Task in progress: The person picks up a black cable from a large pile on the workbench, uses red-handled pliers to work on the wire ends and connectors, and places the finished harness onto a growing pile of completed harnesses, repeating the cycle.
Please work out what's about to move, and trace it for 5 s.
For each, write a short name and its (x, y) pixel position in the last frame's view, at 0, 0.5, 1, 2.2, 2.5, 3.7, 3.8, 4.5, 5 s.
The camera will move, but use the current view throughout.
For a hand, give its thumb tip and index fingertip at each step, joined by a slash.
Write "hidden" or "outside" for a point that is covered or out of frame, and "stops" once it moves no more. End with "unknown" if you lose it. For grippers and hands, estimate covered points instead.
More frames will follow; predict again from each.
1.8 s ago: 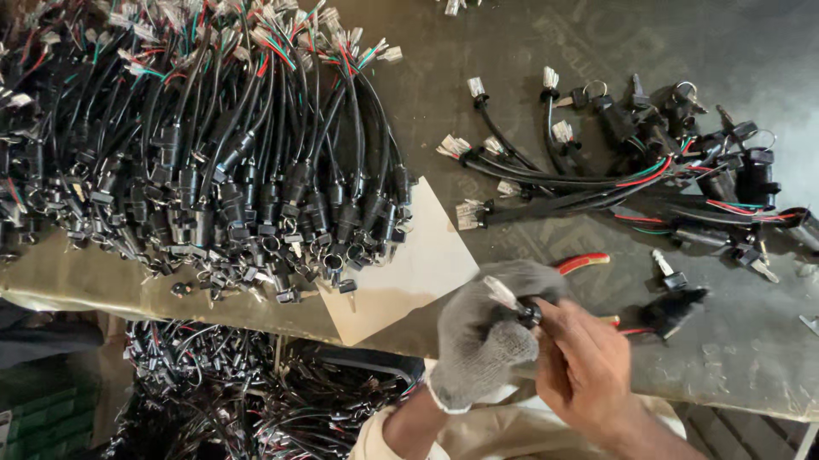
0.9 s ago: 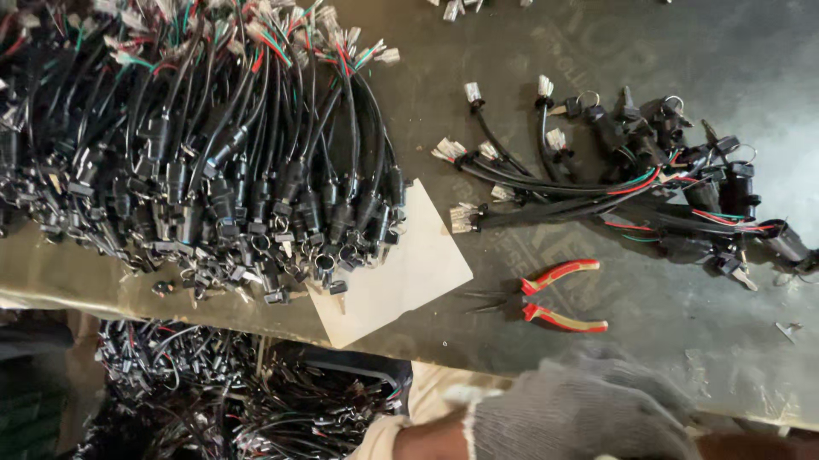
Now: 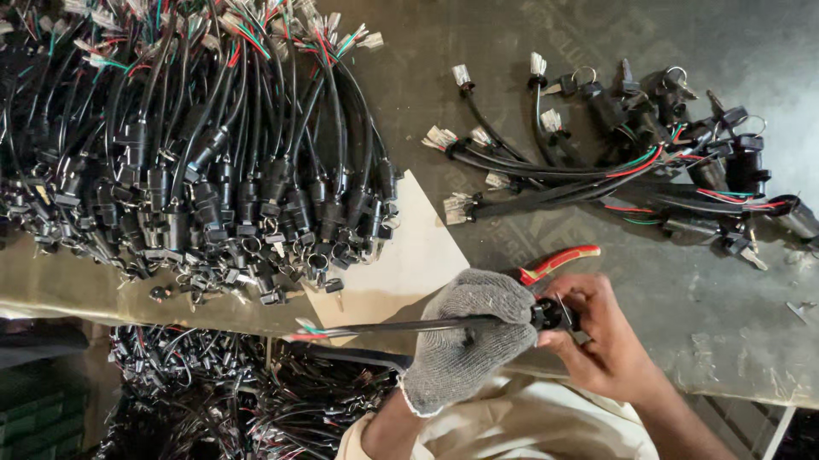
red-handled pliers: (540, 271) (540, 271) (540, 271) (540, 271) (540, 271) (562, 318) (552, 320) (556, 332) (537, 337)
black ignition switch harness: (448, 325) (451, 332) (458, 291) (487, 251) (459, 207) (554, 243) (543, 220) (602, 238) (587, 218)
left hand: (531, 336)/(516, 313) (536, 337)/(519, 306) (530, 326)/(526, 296) (524, 343)/(525, 288) (481, 311)/(488, 274) (525, 373)/(514, 297) (518, 355)/(500, 283) (493, 342)/(490, 291) (494, 331)/(480, 277)
right hand: (545, 336)/(551, 289) (551, 329)/(545, 291) (545, 327)/(536, 312) (539, 338)/(533, 296) (527, 344)/(553, 270) (541, 327)/(540, 289) (539, 329)/(533, 293) (542, 337)/(559, 313) (530, 341)/(534, 315)

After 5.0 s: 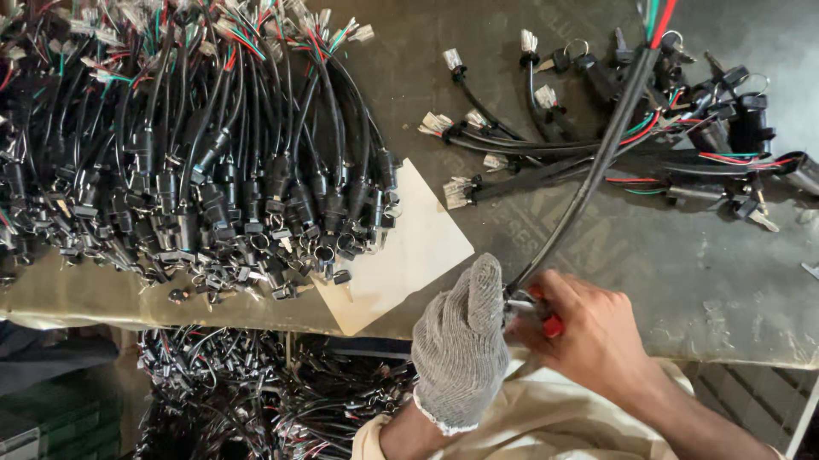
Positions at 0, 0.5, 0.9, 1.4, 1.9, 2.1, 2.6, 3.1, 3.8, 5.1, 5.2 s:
red-handled pliers: (544, 316) (560, 326) (542, 265) (551, 251) stops
black ignition switch harness: (586, 192) (602, 243) (333, 134) hidden hidden hidden hidden hidden hidden hidden hidden
black ignition switch harness: hidden hidden hidden (682, 89) (654, 251) (676, 268) (492, 295) (684, 362) (449, 269) (472, 266) (465, 280)
left hand: (501, 313)/(482, 259) (527, 377)/(532, 306) (385, 264)/(343, 214) (515, 290)/(501, 240) (560, 331)/(560, 308) (563, 350)/(569, 318) (496, 316)/(518, 292) (658, 376)/(627, 335) (528, 283)/(525, 264) (557, 325)/(561, 274) (555, 328)/(561, 279)
right hand: (540, 322)/(542, 296) (533, 319)/(531, 298) (527, 271)/(549, 222) (727, 67)/(713, 79) (659, 260)/(621, 271) (694, 301)/(636, 311) (524, 320)/(549, 311) outside/(808, 304) (555, 303)/(577, 260) (560, 318)/(544, 313) (561, 316)/(553, 310)

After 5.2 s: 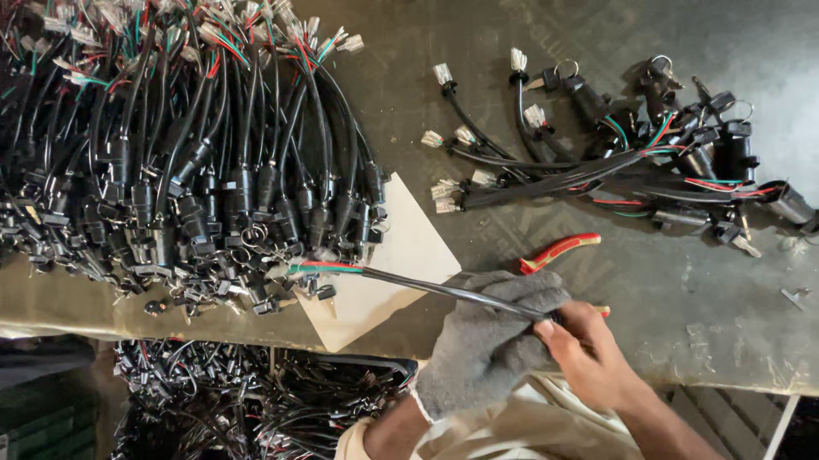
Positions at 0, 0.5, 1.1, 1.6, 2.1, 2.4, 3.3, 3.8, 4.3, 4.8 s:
red-handled pliers: (541, 266) (541, 266) (535, 273) (577, 305) (578, 318) (562, 326) (550, 331) (566, 340) (629, 298) (629, 298)
black ignition switch harness: (454, 293) (454, 300) (483, 197) (556, 217) (577, 251) (546, 222) (602, 230) (626, 280) (309, 144) (318, 134)
left hand: (544, 348)/(551, 298) (538, 350)/(548, 337) (509, 314)/(511, 284) (539, 345)/(538, 299) (549, 376)/(526, 277) (534, 350)/(514, 281) (519, 336)/(507, 274) (526, 380)/(545, 305) (350, 244)/(262, 189) (556, 313)/(539, 239)
right hand: (550, 329)/(541, 323) (545, 358)/(512, 331) (539, 317)/(552, 253) (565, 317)/(555, 289) (540, 309)/(558, 289) (552, 337)/(563, 303) (536, 332)/(551, 309) (508, 331)/(535, 308) (574, 242)/(592, 188) (748, 162)/(768, 139)

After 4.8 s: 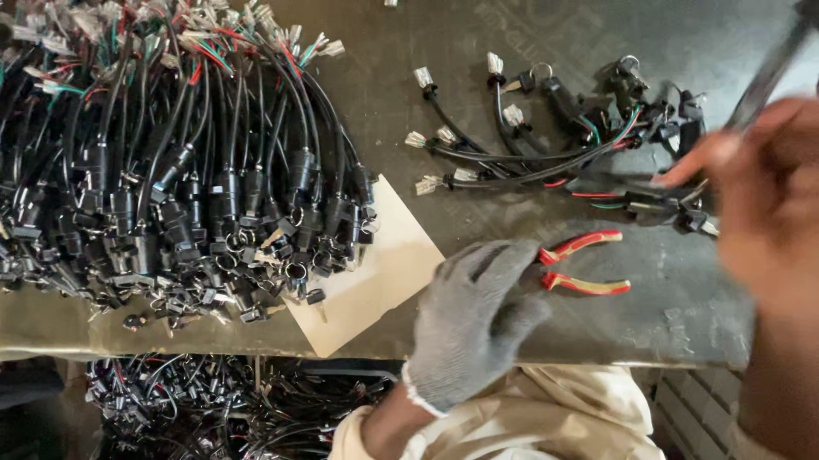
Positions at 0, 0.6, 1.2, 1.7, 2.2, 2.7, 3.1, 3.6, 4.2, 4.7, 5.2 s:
black ignition switch harness: (749, 109) (743, 226) (802, 150) outside (598, 243) (533, 175) (497, 168) stops
black ignition switch harness: hidden hidden hidden (681, 231) (681, 231) (681, 231) (676, 231) (691, 242) (702, 235) (694, 241) (686, 235)
left hand: (541, 305)/(522, 234) (624, 247)/(623, 200) (594, 244)/(603, 221) (622, 260)/(633, 213) (563, 316)/(559, 279) (540, 245)/(504, 195) (637, 223)/(670, 184) (653, 198)/(662, 189) (645, 204)/(700, 188) (675, 244)/(740, 183) (658, 225)/(667, 195)
right hand: (708, 155)/(724, 133) (774, 247)/(743, 245) outside outside (627, 241)/(594, 235) (669, 226)/(675, 203) (667, 232)/(681, 204) (668, 267)/(685, 230) (702, 257)/(709, 223) (673, 262)/(689, 233) (668, 246)/(689, 222)

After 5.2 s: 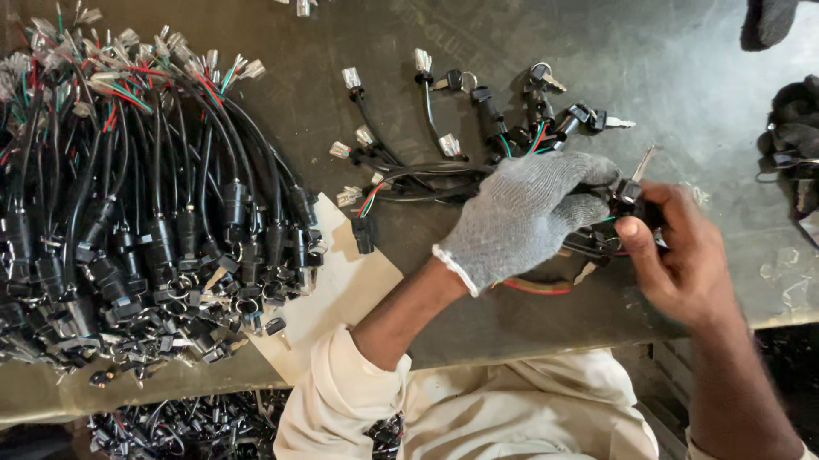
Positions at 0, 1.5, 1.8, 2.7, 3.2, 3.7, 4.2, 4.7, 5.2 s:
black ignition switch harness: (429, 170) (429, 170) (429, 170) (429, 170) (429, 170) (429, 170) (451, 191) (455, 189) (465, 189)
black ignition switch harness: (627, 215) (619, 221) (602, 214) (587, 228) (544, 210) stops
black-headed keys on ring: (630, 189) hidden (594, 201) (600, 194) (497, 221) (549, 286) (544, 287) (525, 318) (518, 319)
left hand: (602, 206)/(606, 175) (596, 236)/(611, 191) (571, 216)/(590, 195) (572, 192)/(578, 176) (511, 232)/(508, 214) (397, 245)/(344, 202) (380, 246)/(418, 234) (434, 257)/(453, 241) (466, 267)/(458, 248)
right hand: (623, 221)/(642, 193) (608, 217)/(622, 175) (587, 222)/(606, 187) (591, 236)/(611, 210) (597, 252)/(652, 201) (543, 302)/(540, 274) (530, 294)/(535, 264) (502, 314)/(522, 307) (498, 311)/(507, 300)

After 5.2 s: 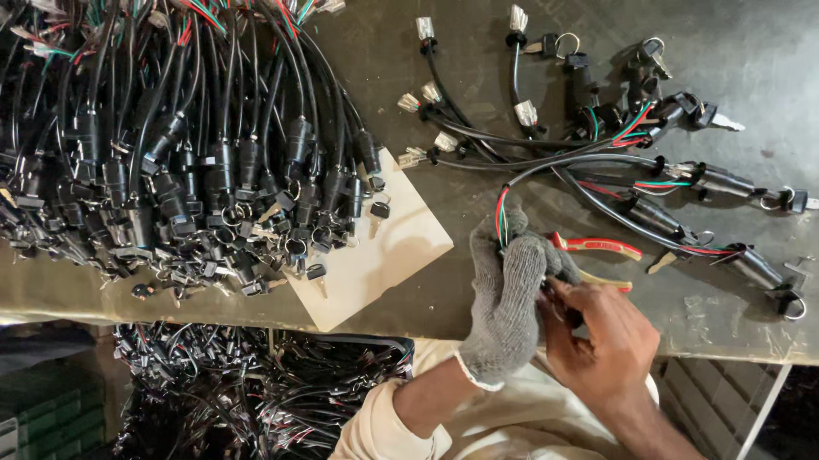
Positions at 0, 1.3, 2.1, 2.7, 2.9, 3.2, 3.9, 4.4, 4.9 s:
black ignition switch harness: (544, 165) (555, 170) (529, 238) (468, 222) (490, 203) (475, 192) (503, 193) (511, 188) (508, 180)
black-headed keys on ring: (566, 310) hidden hidden hidden hidden (527, 312) (542, 299) (551, 302) (517, 304)
left hand: (526, 248)/(519, 227) (537, 244)/(536, 252) (559, 317)/(541, 271) (493, 298)/(497, 340) (449, 258)/(461, 314) (400, 203)/(416, 268) (444, 233)/(472, 233) (483, 255)/(500, 276) (460, 245)/(499, 277)
right hand: (544, 299)/(559, 290) (564, 295)/(551, 303) (580, 327)/(559, 293) (525, 354)/(528, 354) (516, 329)/(523, 322) (529, 322)/(539, 301) (544, 308)/(565, 289) (535, 304)/(566, 305) (550, 326)/(549, 290)

